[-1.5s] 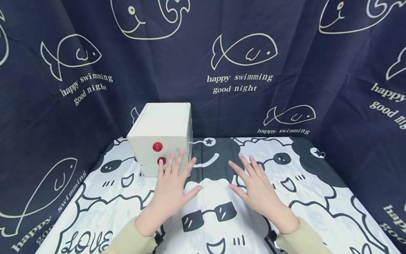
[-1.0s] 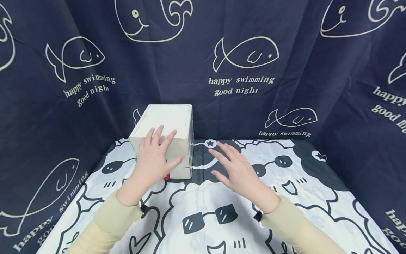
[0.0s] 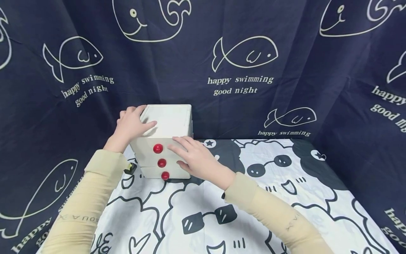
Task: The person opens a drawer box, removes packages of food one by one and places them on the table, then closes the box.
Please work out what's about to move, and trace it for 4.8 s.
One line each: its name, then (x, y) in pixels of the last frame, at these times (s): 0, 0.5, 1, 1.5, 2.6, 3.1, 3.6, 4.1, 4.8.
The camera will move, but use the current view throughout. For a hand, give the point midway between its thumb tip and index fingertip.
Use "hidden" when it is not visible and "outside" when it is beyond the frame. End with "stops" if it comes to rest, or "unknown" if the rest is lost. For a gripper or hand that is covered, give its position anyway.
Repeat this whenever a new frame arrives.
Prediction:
left hand: (153, 113) (151, 115) (151, 115) (146, 117) (142, 124) stops
right hand: (177, 154) (165, 155) (158, 151) (158, 150) (158, 151) (158, 151) (158, 152) (158, 153) (156, 156)

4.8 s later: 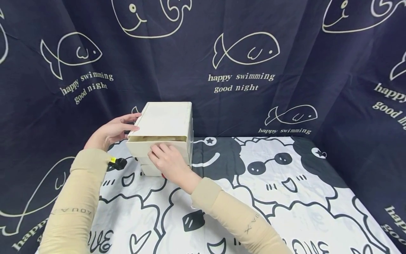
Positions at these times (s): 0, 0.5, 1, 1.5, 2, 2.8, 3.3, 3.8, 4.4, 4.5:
cream top drawer with red knob: (158, 147) (157, 148) (155, 150) (155, 152) (154, 152) (152, 156) stops
right hand: (156, 154) (152, 158) (152, 163) (151, 165) (149, 166) (147, 175) (147, 179) (147, 181) (152, 160) (155, 156)

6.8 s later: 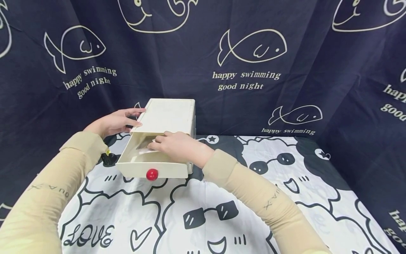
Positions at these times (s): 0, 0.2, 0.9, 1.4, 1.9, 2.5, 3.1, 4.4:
clear plastic food package: (153, 147) (152, 146) (149, 146) (147, 149) (145, 148) (151, 138) (177, 124) (222, 122)
right hand: (160, 149) (160, 148) (162, 141) (160, 144) (159, 140) (166, 129) (190, 117) (234, 118)

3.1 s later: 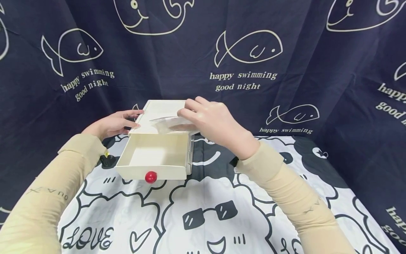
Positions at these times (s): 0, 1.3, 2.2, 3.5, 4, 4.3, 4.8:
clear plastic food package: (171, 123) (219, 121) (222, 129) (223, 135) (222, 138) (223, 140) (226, 143)
right hand: (187, 117) (231, 118) (234, 127) (233, 135) (234, 140) (234, 142) (235, 149)

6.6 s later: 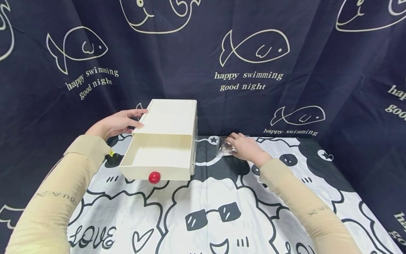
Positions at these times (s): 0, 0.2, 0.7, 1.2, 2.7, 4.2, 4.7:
right hand: (233, 148) (231, 147) (224, 145) (219, 145) (186, 164) (161, 179) (158, 181)

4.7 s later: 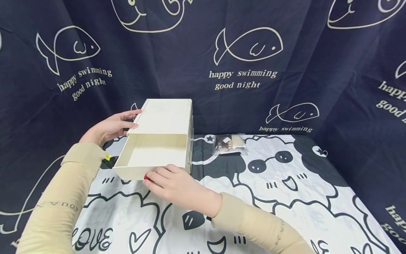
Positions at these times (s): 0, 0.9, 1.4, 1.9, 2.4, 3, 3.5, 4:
cream top drawer with red knob: (152, 157) (152, 157) (152, 156) (153, 153) (154, 151) (155, 147) (157, 143) (157, 143)
right hand: (153, 181) (148, 181) (149, 179) (150, 173) (152, 168) (156, 158) (158, 150) (159, 146)

